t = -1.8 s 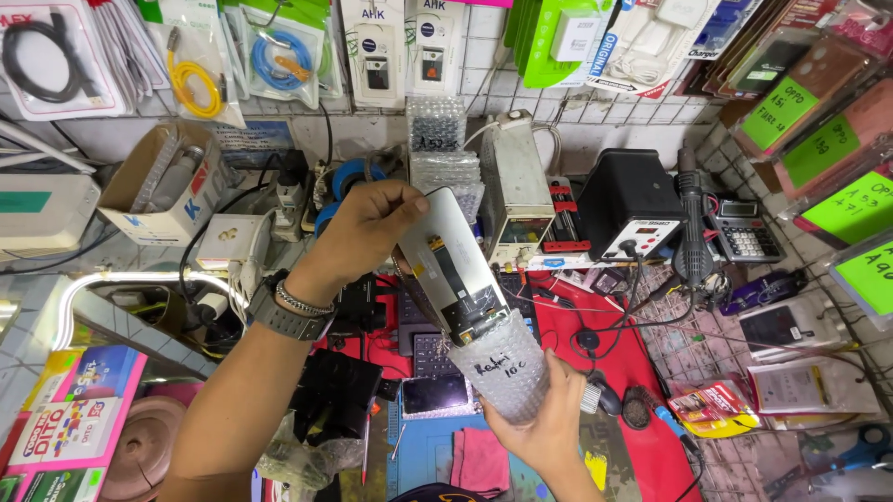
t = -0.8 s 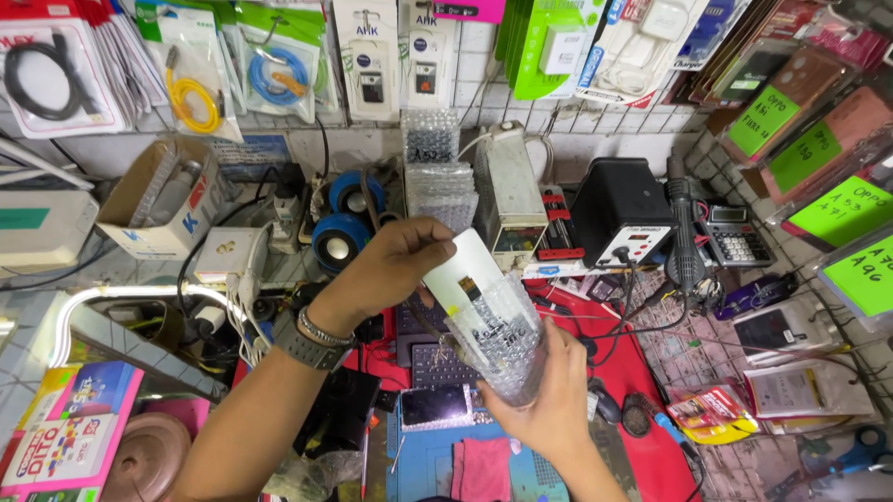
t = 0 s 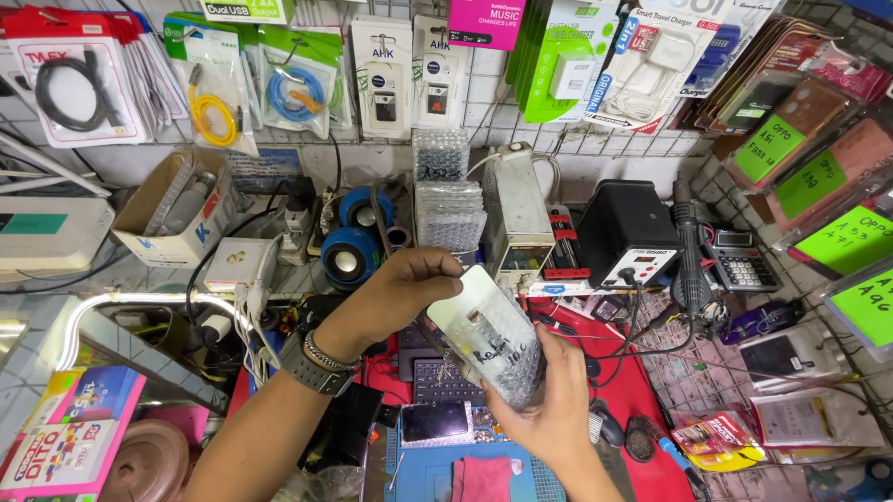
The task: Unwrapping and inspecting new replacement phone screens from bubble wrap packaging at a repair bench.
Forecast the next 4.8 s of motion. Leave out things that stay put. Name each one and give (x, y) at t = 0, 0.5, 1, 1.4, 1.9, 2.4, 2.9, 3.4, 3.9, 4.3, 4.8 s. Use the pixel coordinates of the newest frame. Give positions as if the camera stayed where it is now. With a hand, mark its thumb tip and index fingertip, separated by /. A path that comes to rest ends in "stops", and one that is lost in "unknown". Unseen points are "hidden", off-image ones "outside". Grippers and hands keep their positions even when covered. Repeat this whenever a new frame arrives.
bubble wrap sleeve marked Redmi 10C: (502, 351) (504, 378) (492, 388) (497, 390) (498, 418) (496, 421) (503, 392) (498, 389) (478, 355) (477, 379) (489, 362)
phone screen with silver back and black flex cable: (488, 332) (497, 342) (484, 350) (489, 348) (467, 282) (469, 283) (486, 305) (477, 306) (460, 305) (445, 283) (470, 299)
left hand: (462, 277)/(453, 295) (462, 283)/(479, 272) (472, 292)/(467, 303) (474, 293)/(451, 313) (451, 219)/(457, 226) (450, 217)/(457, 226) (467, 240)/(474, 250) (440, 247)/(459, 225) (419, 316)/(489, 256) (407, 292)/(484, 249) (440, 312)/(504, 256)
right hand: (489, 386)/(542, 325) (546, 385)/(459, 374) (532, 393)/(449, 387) (538, 397)/(450, 391) (545, 425)/(450, 419) (544, 430)/(449, 418) (544, 404)/(449, 386) (503, 398)/(472, 353) (448, 383)/(513, 326) (443, 403)/(518, 346) (455, 387)/(530, 331)

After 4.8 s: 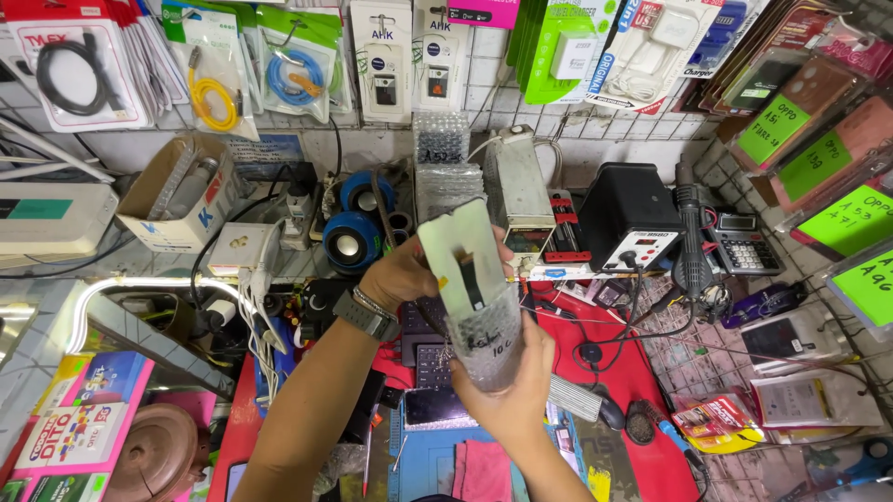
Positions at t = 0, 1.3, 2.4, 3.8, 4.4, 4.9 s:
bubble wrap sleeve marked Redmi 10C: (488, 342) (486, 340) (505, 338) (477, 167) (446, 89) (456, 64)
phone screen with silver back and black flex cable: (469, 279) (480, 305) (503, 341) hidden hidden hidden
left hand: (438, 289)/(502, 236) (461, 288)/(493, 240) (477, 284)/(484, 254) (443, 167)/(447, 161) (429, 64)/(440, 50) (441, 48)/(429, 8)
right hand: (454, 367)/(529, 311) (465, 370)/(499, 302) (546, 321)/(466, 296) (489, 280)/(522, 232) (492, 184)/(500, 147) (469, 77)/(467, 78)

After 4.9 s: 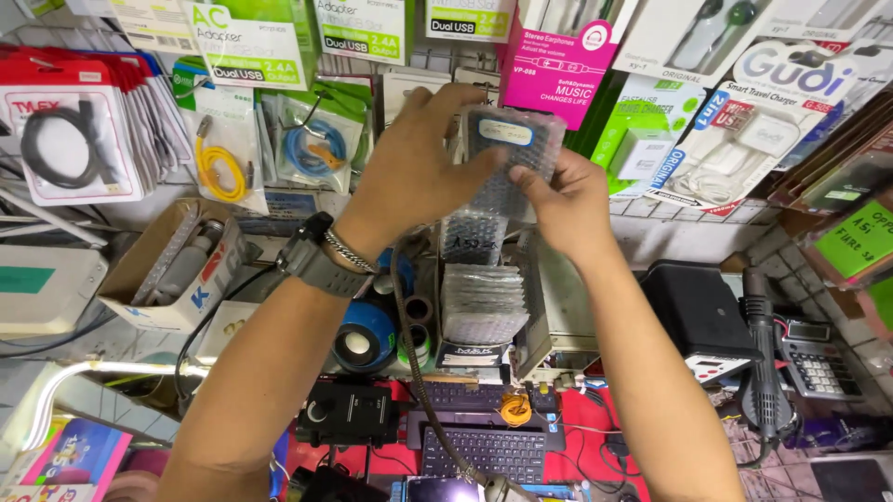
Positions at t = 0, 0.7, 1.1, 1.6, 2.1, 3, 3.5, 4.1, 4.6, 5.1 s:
bubble wrap sleeve marked Redmi 10C: (508, 165) (477, 232) stops
bubble wrap sleeve marked A57: hidden hidden hidden (479, 233) (521, 382) outside outside outside outside outside
phone screen with white back and orange flex cable: hidden hidden hidden hidden hidden hidden hidden outside (508, 483) (508, 455)
left hand: (494, 154)/(481, 103) (458, 220)/(463, 205) (451, 260)/(458, 247) (455, 224)/(458, 205) (490, 299)/(505, 284) (471, 445)/(484, 441) (476, 445)/(480, 454) (455, 466)/(466, 464) (471, 392)/(466, 407) (470, 380)/(464, 393)
right hand: (518, 173)/(517, 175) (499, 225)/(490, 213) (522, 256)/(511, 247) (526, 217)/(518, 202) (586, 404)/(469, 390) outside outside outside/(555, 486) outside outside

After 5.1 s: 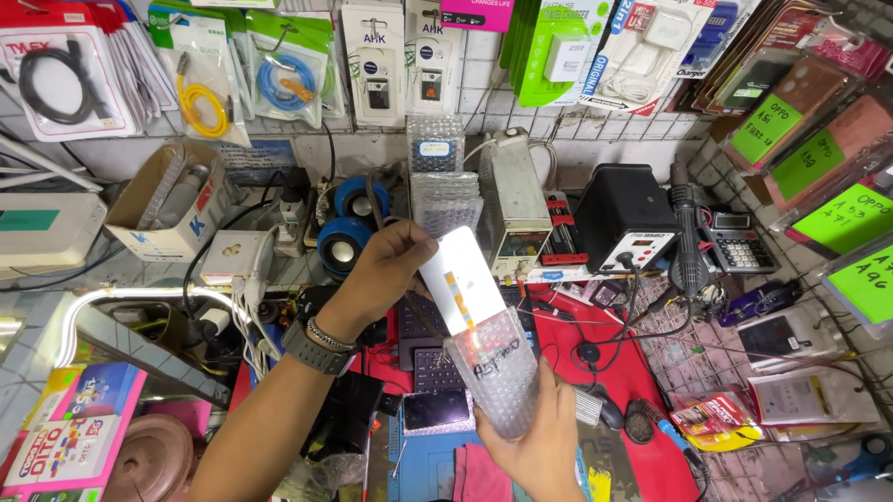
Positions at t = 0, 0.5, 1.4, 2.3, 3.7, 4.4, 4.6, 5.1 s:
bubble wrap sleeve marked A57: (500, 372) (473, 329) (477, 355) (457, 252) (435, 146) stops
phone screen with white back and orange flex cable: (469, 300) (472, 320) (477, 355) hidden hidden hidden hidden hidden
bubble wrap sleeve marked Y8P: hidden hidden hidden hidden hidden (444, 168) (446, 133) (490, 290)
left hand: (433, 245)/(430, 257) (446, 271)/(445, 284) (446, 290)/(458, 288) (424, 232)/(433, 226) (423, 152)/(417, 159) (428, 162)/(428, 165) (420, 106)/(423, 113) (470, 230)/(483, 216)
right hand: (480, 415)/(545, 357) (463, 375)/(521, 316) (528, 364)/(440, 363) (491, 356)/(479, 333) (521, 359)/(504, 333) (519, 363)/(503, 338) (521, 360)/(504, 335) (538, 326)/(476, 308)

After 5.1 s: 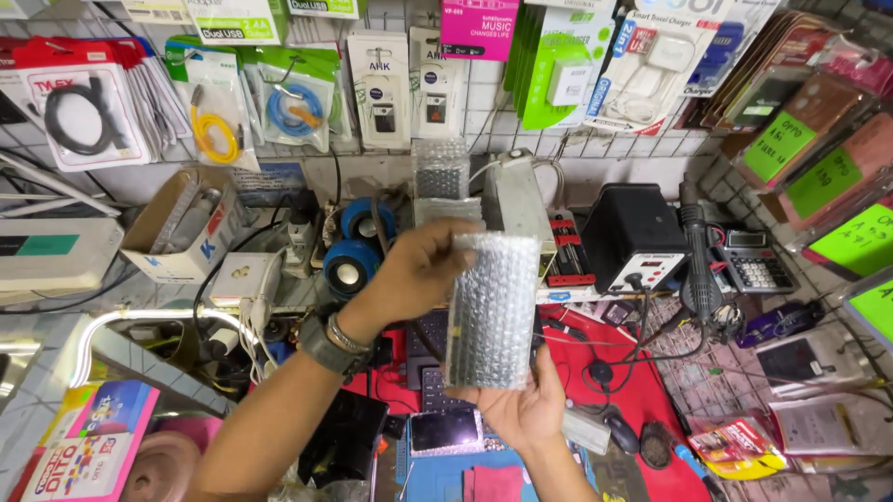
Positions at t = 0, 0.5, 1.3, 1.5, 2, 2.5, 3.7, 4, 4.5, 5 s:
bubble wrap sleeve marked Y8P: (493, 311) (478, 354) (465, 389) (469, 404) (482, 391) (478, 407) (522, 379) (581, 326) (599, 328) (558, 340)
phone screen with gold back: hidden hidden (465, 392) (461, 376) (468, 365) (455, 335) (474, 312) (492, 294) (501, 307) (499, 315)
left hand: (471, 252)/(484, 238) (443, 287)/(459, 285) (435, 333)/(447, 345) (440, 315)/(450, 317) (432, 307)/(456, 293) (427, 278)/(444, 268) (419, 275)/(436, 250) (428, 290)/(438, 255) (428, 310)/(436, 272) (431, 307)/(448, 271)
right hand: (542, 347)/(480, 328) (521, 367)/(451, 360) (505, 400)/(441, 401) (490, 450)/(457, 404) (466, 435)/(507, 378) (451, 455)/(524, 386) (521, 429)/(569, 360) (588, 373)/(603, 297) (610, 371)/(625, 294) (557, 399)/(590, 309)

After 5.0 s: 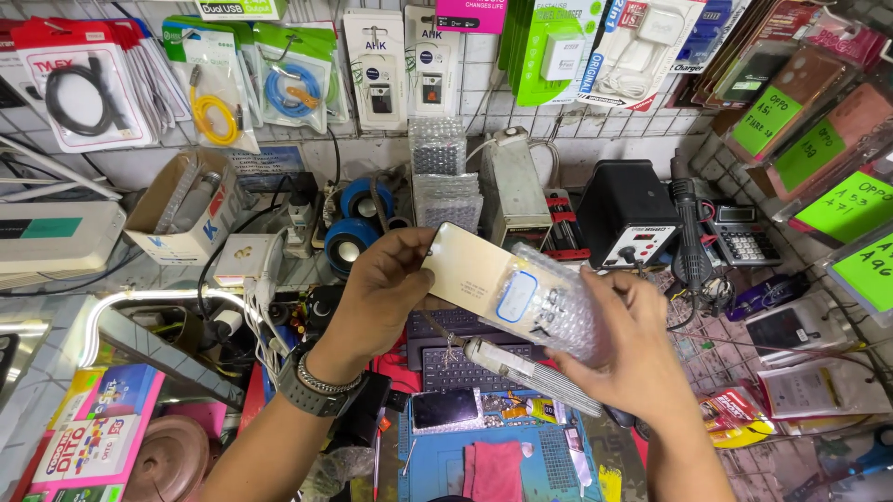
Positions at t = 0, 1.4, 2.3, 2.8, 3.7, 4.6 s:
bubble wrap sleeve marked Y8P: (553, 305) (495, 356) (432, 89) (439, 157) (437, 142) (437, 142)
phone screen with gold back: (495, 280) (491, 352) hidden hidden hidden hidden
bubble-wrapped screen with green sticker: hidden hidden hidden hidden (442, 162) (465, 350)
left hand: (430, 274)/(446, 239) (463, 299)/(471, 297) (404, 69)/(414, 59) (422, 161)/(423, 146) (423, 147)/(426, 145) (434, 284)/(441, 286)
right hand: (552, 361)/(583, 274) (525, 371)/(449, 343) (510, 319)/(504, 287) (515, 326)/(511, 296) (515, 337)/(512, 307) (516, 359)/(431, 361)

